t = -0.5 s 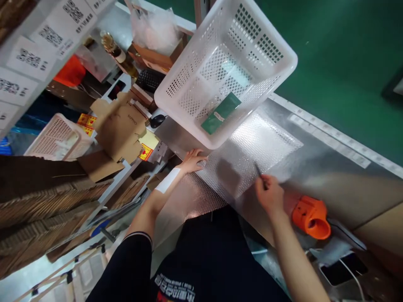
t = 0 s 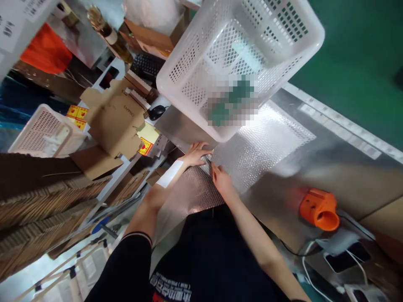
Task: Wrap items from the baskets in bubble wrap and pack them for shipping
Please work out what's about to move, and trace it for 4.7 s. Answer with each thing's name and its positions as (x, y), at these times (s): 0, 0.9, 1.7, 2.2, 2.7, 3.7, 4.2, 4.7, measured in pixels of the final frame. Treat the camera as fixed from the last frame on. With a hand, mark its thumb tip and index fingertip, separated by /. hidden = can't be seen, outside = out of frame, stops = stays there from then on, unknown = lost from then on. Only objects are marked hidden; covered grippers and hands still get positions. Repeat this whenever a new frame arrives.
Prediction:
small green box: (232, 102) (232, 102) (232, 102) (232, 102) (232, 102) (232, 102) (252, 91) (292, 146)
black utility knife: (211, 169) (255, 216) (234, 178) (230, 187) (261, 262) (337, 165) (331, 209) (362, 186)
bubble wrap sheet: (258, 148) (258, 147) (257, 145) (250, 151) (230, 195) (265, 178) stops
left hand: (203, 162)/(212, 154) (203, 162)/(211, 154) (166, 200)/(165, 199) unknown
right hand: (214, 171)/(212, 162) (261, 227)/(257, 215) (230, 182)/(234, 172) (229, 192)/(233, 181) (256, 264)/(256, 272) (331, 160)/(313, 167) (324, 204)/(315, 196) (341, 179)/(335, 170)

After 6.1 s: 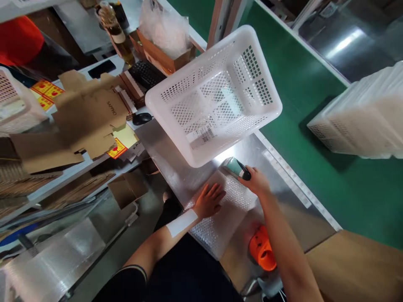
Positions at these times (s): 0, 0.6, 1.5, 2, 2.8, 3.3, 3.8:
small green box: (236, 168) (235, 169) (245, 178) (240, 175) (238, 168) stops
black utility knife: (242, 170) (241, 171) (246, 181) (249, 186) (225, 208) (227, 210) hidden
bubble wrap sheet: (220, 210) (221, 212) (219, 207) (219, 207) (216, 205) (211, 203) (219, 207)
narrow bubble wrap strip: hidden hidden hidden hidden (233, 227) (233, 227) (196, 292)
left hand: (221, 206)/(225, 193) (220, 208)/(224, 194) (247, 185)/(260, 182) (244, 184)/(253, 182) (244, 182)/(253, 179) (232, 201)/(239, 200) (233, 201)/(240, 200)

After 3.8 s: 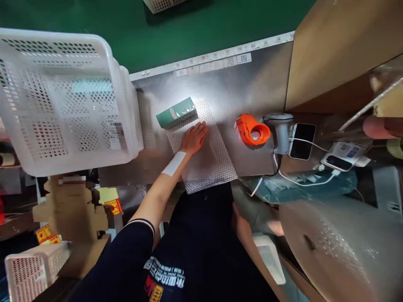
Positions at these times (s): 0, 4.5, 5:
small green box: (176, 113) (184, 113) (185, 154)
right hand: (232, 215)/(231, 202) (185, 120)/(186, 112) (190, 160)/(184, 156)

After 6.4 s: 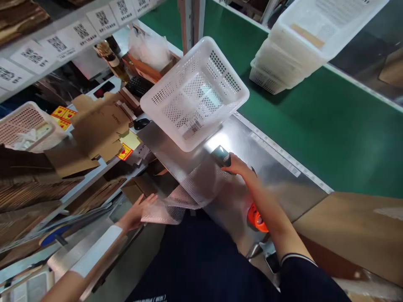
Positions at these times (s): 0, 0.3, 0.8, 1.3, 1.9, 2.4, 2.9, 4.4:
small green box: (222, 158) (227, 161) (228, 160) (230, 159) (224, 159) (223, 163) (223, 167) (216, 166)
bubble wrap sheet: (192, 193) (174, 203) (196, 190) (202, 182) (204, 177) (201, 175) (199, 180) (198, 180)
left hand: (146, 214)/(158, 208) (144, 202)/(157, 199) (215, 188)/(213, 174) (210, 202)/(207, 184) (213, 180)/(214, 168) (216, 169)/(224, 162) (216, 175)/(222, 166) unknown
right hand: (222, 168)/(226, 156) (224, 161)/(230, 151) (234, 156)/(234, 156) (238, 154)/(236, 155) (228, 166)/(228, 160) (225, 175)/(224, 166) (224, 169)/(229, 157) (217, 173)/(218, 164)

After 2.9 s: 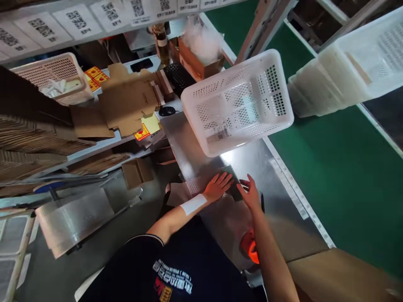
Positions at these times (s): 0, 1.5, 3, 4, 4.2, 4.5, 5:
small green box: (233, 183) (226, 179) (231, 177) (211, 183) (214, 184) (232, 180) (226, 181)
bubble wrap sheet: (205, 186) (204, 187) (205, 187) (195, 188) (196, 188) (208, 186) (206, 191)
right hand: (235, 185)/(242, 175) (225, 187)/(229, 178) (229, 186)/(236, 176) (210, 191)/(218, 179) (213, 190)/(222, 178) (229, 186)/(240, 174) (222, 192)/(229, 182)

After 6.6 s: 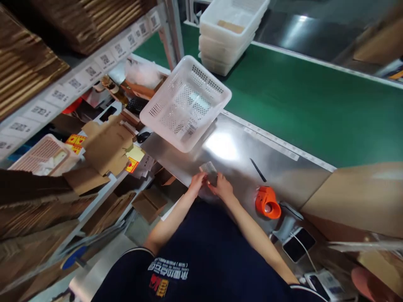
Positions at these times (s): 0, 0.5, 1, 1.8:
orange tape dispenser: (268, 203) (268, 203) (259, 194) hidden
left hand: (205, 173)/(208, 175) (208, 187)/(213, 173) (203, 190)/(210, 176) (207, 186)/(210, 174)
right hand: (209, 185)/(216, 175) (249, 198)/(254, 195) (250, 197)/(248, 197) unknown

